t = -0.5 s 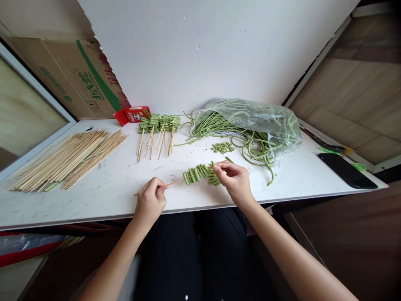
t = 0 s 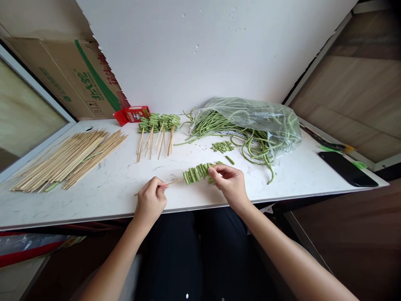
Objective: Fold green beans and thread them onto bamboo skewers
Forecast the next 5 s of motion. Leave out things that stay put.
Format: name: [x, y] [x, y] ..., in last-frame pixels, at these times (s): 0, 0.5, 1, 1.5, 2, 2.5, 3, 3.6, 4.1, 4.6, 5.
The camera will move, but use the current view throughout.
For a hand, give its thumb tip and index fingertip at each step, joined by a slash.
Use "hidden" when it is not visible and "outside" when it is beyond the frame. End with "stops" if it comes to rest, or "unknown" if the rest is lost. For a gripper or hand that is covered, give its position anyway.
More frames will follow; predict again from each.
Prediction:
green bean piece: [229, 160] [229, 160] [225, 156] [217, 159] stops
right hand: [210, 167]/[211, 172] [233, 152]/[226, 156] [226, 158]/[226, 160] [221, 162]/[218, 161] [220, 164]/[219, 160] [220, 164]/[219, 161] [219, 164]/[219, 161] stops

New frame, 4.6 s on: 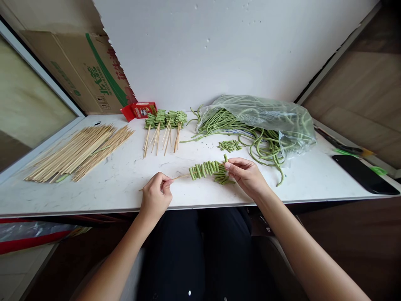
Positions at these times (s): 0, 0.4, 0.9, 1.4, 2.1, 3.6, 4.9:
green bean piece: [226, 161] [226, 160] [224, 159] [222, 162] [218, 164] [217, 160] [218, 161]
right hand: [226, 165]/[228, 162] [226, 164]/[227, 162] [225, 163]/[225, 165] [223, 165]/[223, 167] [219, 168]/[220, 170] [233, 157]/[230, 156] [229, 160]/[225, 164]

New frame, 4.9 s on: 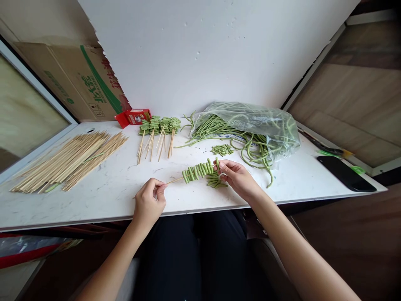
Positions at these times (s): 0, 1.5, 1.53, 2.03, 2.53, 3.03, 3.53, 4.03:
bamboo skewer full of green bean pieces: [190, 174] [189, 178] [189, 178] [189, 178] [189, 178] [183, 165] [137, 122] [145, 126]
left hand: [162, 185]/[162, 189] [159, 188]/[162, 191] [159, 188]/[162, 191] [159, 188]/[162, 191] [159, 188]/[162, 191] [155, 181]/[156, 185] [131, 139]/[134, 137] [142, 135]/[140, 135]
right hand: [220, 164]/[216, 168] [214, 168]/[213, 172] [214, 168]/[213, 172] [213, 170]/[214, 175] [212, 170]/[213, 175] [219, 162]/[214, 164] [225, 160]/[221, 163] [223, 162]/[220, 163]

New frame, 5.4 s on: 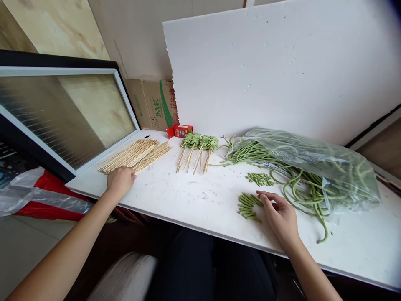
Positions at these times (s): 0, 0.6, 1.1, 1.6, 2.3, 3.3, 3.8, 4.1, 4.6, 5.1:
bamboo skewer: hidden hidden hidden hidden [139, 160] [191, 176] [206, 179] [217, 195] [220, 202] [219, 202]
green bean piece: hidden hidden hidden hidden hidden hidden [256, 200] [267, 193] [265, 191] [259, 191]
left hand: [135, 175]/[133, 177] [131, 174]/[131, 175] [130, 178]/[132, 179] [129, 178]/[130, 179] [127, 179]/[128, 174] [191, 212]/[193, 205] [199, 208]/[204, 194] [194, 207]/[198, 211] [194, 211]/[198, 205] [195, 210]/[198, 204]

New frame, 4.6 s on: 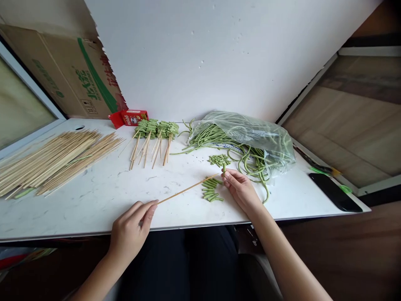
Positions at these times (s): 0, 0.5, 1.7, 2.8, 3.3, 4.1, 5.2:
bamboo skewer: [183, 191] [183, 191] [183, 193] [185, 190] [194, 184] [194, 185] [191, 187]
green bean piece: [224, 171] [219, 172] [220, 175] [223, 172] [233, 167] [234, 167] [230, 169]
left hand: [154, 210]/[160, 202] [155, 209]/[159, 201] [155, 209]/[159, 202] [157, 207]/[161, 202] [167, 196]/[167, 198] [167, 200]/[166, 200] [161, 199]/[164, 202]
right hand: [226, 174]/[223, 173] [221, 177]/[220, 175] [221, 179]/[221, 178] [226, 176]/[223, 175] [235, 171]/[233, 173] [235, 169]/[233, 171] [231, 173]/[229, 174]

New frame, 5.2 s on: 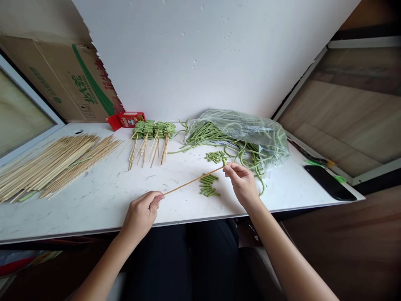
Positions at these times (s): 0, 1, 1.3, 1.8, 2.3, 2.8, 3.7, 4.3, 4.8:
green bean piece: [224, 164] [204, 177] [203, 178] [200, 180] [196, 171] [196, 172] [198, 176] [199, 179] [196, 179]
green bean piece: hidden hidden hidden hidden [213, 176] [225, 167] stops
left hand: [159, 196]/[162, 199] [159, 198]/[163, 203] [158, 199]/[163, 204] [157, 200]/[164, 204] [159, 194]/[162, 195] [160, 195]/[162, 195] [161, 196]/[163, 197] [158, 196]/[163, 197] [148, 203]/[162, 198]
right hand: [225, 167]/[225, 169] [205, 180]/[205, 182] [204, 181]/[204, 184] [201, 183]/[201, 185] [216, 175]/[212, 173] [225, 166]/[223, 165] [228, 166]/[226, 164] [228, 166]/[227, 167] [227, 167]/[226, 167]

